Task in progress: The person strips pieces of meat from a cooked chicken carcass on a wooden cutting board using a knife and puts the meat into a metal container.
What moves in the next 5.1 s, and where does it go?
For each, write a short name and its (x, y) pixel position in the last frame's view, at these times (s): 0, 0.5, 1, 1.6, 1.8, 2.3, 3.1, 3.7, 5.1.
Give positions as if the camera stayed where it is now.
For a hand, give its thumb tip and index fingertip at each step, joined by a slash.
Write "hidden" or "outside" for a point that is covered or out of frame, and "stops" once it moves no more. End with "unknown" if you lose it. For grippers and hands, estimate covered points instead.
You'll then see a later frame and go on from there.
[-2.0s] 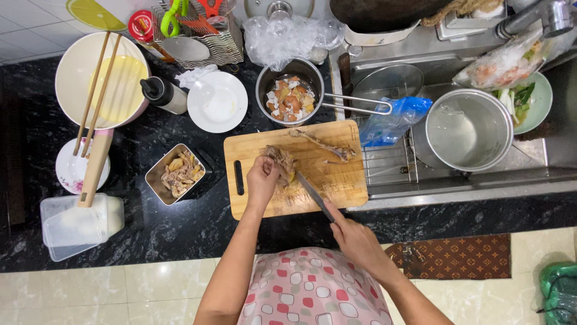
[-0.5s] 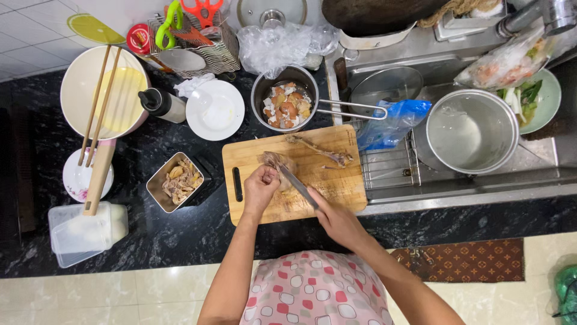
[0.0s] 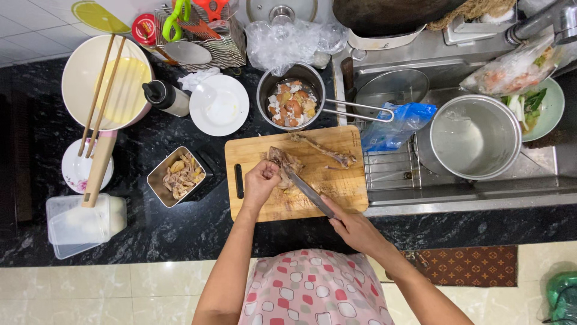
kitchen knife: (309, 192) (299, 172) (291, 169) (292, 173) (291, 172) (293, 177) (290, 203) (287, 202) (300, 212)
left hand: (278, 175)/(276, 172) (279, 176)/(278, 173) (276, 175)/(274, 174) (277, 179)/(275, 177) (274, 190)/(271, 188) (260, 193)/(262, 184) (258, 194)/(255, 182) (259, 197)/(255, 191) (298, 192)/(299, 188)
right hand: (330, 222)/(324, 193) (314, 192)/(304, 168) (315, 192)/(301, 166) (316, 194)/(303, 172) (313, 194)/(302, 169) (312, 199)/(303, 174) (311, 224)/(300, 198) (308, 224)/(296, 198) (322, 229)/(300, 210)

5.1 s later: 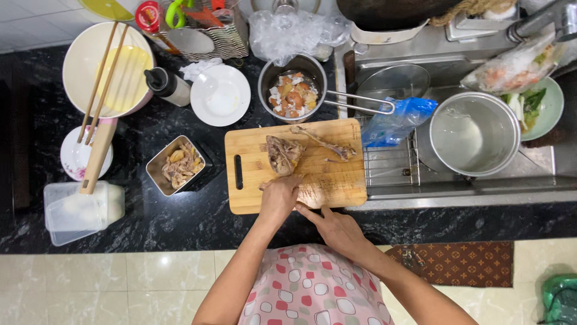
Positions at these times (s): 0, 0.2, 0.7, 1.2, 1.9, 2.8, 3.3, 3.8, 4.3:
kitchen knife: (299, 207) (303, 207) (321, 193) (318, 201) (335, 191) (314, 180) (304, 178) (306, 182) (300, 187)
bone-in cooked chicken piece: (284, 154) (284, 154) (285, 155) (285, 160) (290, 161) (271, 162) (268, 156) (270, 159) (270, 168)
small yellowish chicken scrap: (294, 183) (295, 181) (259, 187) (191, 172) hidden hidden hidden hidden hidden
left hand: (297, 186)/(299, 183) (296, 187)/(297, 179) (263, 189)/(262, 181) (198, 176)/(194, 175) (276, 174)/(277, 160) (253, 169)/(260, 166) (275, 174)/(272, 158) (271, 165)/(267, 158) (255, 162)/(253, 161)
right hand: (320, 224)/(299, 205) (325, 226)/(306, 204) (343, 225)/(337, 196) (343, 231)/(333, 203) (354, 225)/(348, 198) (330, 209)/(327, 181) (323, 210)/(318, 181) (322, 210)/(317, 182) (315, 212)/(310, 186)

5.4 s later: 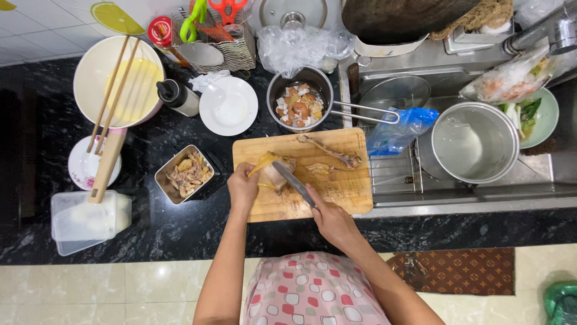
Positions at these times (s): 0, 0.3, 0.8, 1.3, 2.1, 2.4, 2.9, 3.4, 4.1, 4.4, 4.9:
kitchen knife: (298, 186) (293, 184) (346, 178) (314, 208) (318, 197) (315, 197) (313, 189) (303, 189) (310, 189) stops
large yellow chicken skin piece: (263, 162) (214, 187) (311, 176) (321, 172) stops
left hand: (258, 171)/(252, 167) (217, 187)/(217, 187) (306, 172)/(304, 162) (264, 182)/(279, 160) (286, 180)/(282, 163) (281, 183)/(277, 157) (268, 188)/(259, 162) (278, 197)/(279, 163) (276, 195)/(279, 169) (270, 194)/(283, 178) (269, 193)/(278, 181)
right hand: (313, 211)/(310, 183) (311, 208)/(306, 181) (353, 210)/(359, 182) (338, 234)/(328, 206) (334, 225)/(333, 197) (331, 224)/(329, 197) (323, 211)/(324, 182) (318, 215)/(315, 188) (322, 214)/(320, 187) stops

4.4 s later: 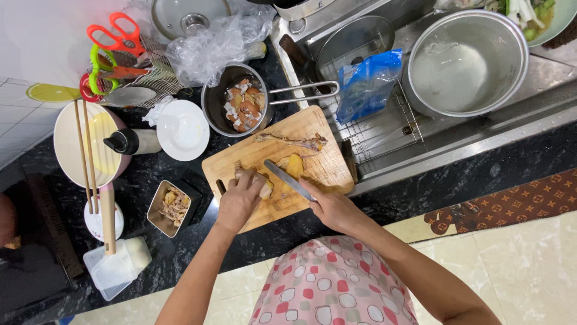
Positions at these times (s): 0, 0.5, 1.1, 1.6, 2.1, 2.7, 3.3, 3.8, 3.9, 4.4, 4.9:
kitchen knife: (293, 183) (294, 184) (283, 183) (289, 189) (276, 192) (281, 188) (282, 187) (281, 183) (281, 184) (283, 182) (261, 182)
bone-in cooked chicken piece: (256, 181) (255, 181) (252, 175) (253, 174) (250, 173) (248, 171) (243, 172) (246, 169) (247, 169) (247, 170) (256, 169)
left hand: (257, 199)/(263, 180) (257, 197)/(261, 183) (251, 192)/(256, 182) (253, 190)/(253, 184) (249, 189)/(248, 183) (250, 191)/(248, 178) (246, 188)/(240, 187) (246, 181)/(233, 169) (244, 181)/(233, 171) (239, 180)/(233, 177) (251, 188)/(247, 189)
right hand: (312, 205)/(304, 178) (311, 205)/(303, 177) (318, 193)/(294, 178) (317, 203)/(304, 184) (320, 203)/(287, 193) (309, 204)/(292, 183) (305, 202)/(292, 180) (307, 202)/(293, 178) (305, 201)/(291, 177) (306, 202)/(294, 176) (283, 198)/(268, 175)

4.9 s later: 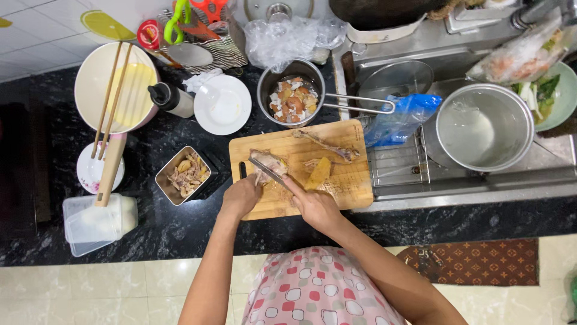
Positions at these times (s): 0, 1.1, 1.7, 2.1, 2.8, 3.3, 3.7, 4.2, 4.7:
kitchen knife: (278, 179) (278, 179) (286, 180) (285, 178) (301, 165) (311, 170) stops
bone-in cooked chicken piece: (269, 166) (267, 168) (274, 166) (271, 165) (271, 156) (279, 153) stops
pale chicken meat strip: (260, 179) (257, 184) hidden hidden (284, 198) stops
left hand: (259, 184)/(253, 183) (250, 186)/(248, 190) (272, 179)/(265, 172) (266, 181)/(260, 172) (276, 179)/(271, 165) (278, 173)/(280, 166) (285, 167)/(286, 159) (280, 172)/(280, 168) (273, 167)/(272, 164)
right hand: (294, 200)/(287, 174) (296, 201)/(289, 176) (306, 203)/(298, 178) (304, 199)/(297, 174) (317, 191)/(314, 163) (334, 195)/(325, 169) stops

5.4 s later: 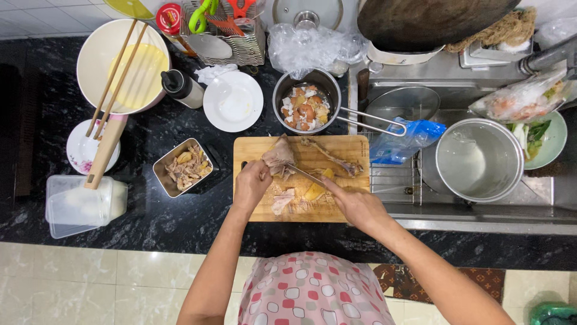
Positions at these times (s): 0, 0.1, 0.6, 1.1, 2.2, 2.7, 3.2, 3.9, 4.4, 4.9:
kitchen knife: (310, 178) (309, 178) (306, 181) (307, 174) (296, 173) (294, 179) (302, 182) (313, 189) (291, 194) (293, 190)
bone-in cooked chicken piece: (279, 158) (277, 158) (270, 167) (274, 162) (273, 164) (270, 166) (269, 167) (265, 172) (265, 174) (264, 177)
thin chicken meat shred: hidden hidden (265, 186) (241, 201) hidden hidden hidden hidden hidden hidden
left hand: (268, 173)/(265, 171) (268, 177)/(265, 174) (262, 193)/(258, 192) (236, 206)/(233, 206) (275, 165)/(266, 150) (271, 165)/(260, 152) (269, 165)/(259, 154) (261, 165)/(254, 159) (260, 168)/(251, 164) (257, 167)/(250, 163)
right hand: (336, 200)/(327, 177) (332, 199)/(322, 176) (330, 202)/(320, 178) (333, 196)/(323, 177) (314, 204)/(306, 174) (311, 207)/(299, 178) (315, 208)/(305, 180) (328, 223)/(324, 190) (318, 225)/(296, 200) (317, 218)/(303, 192)

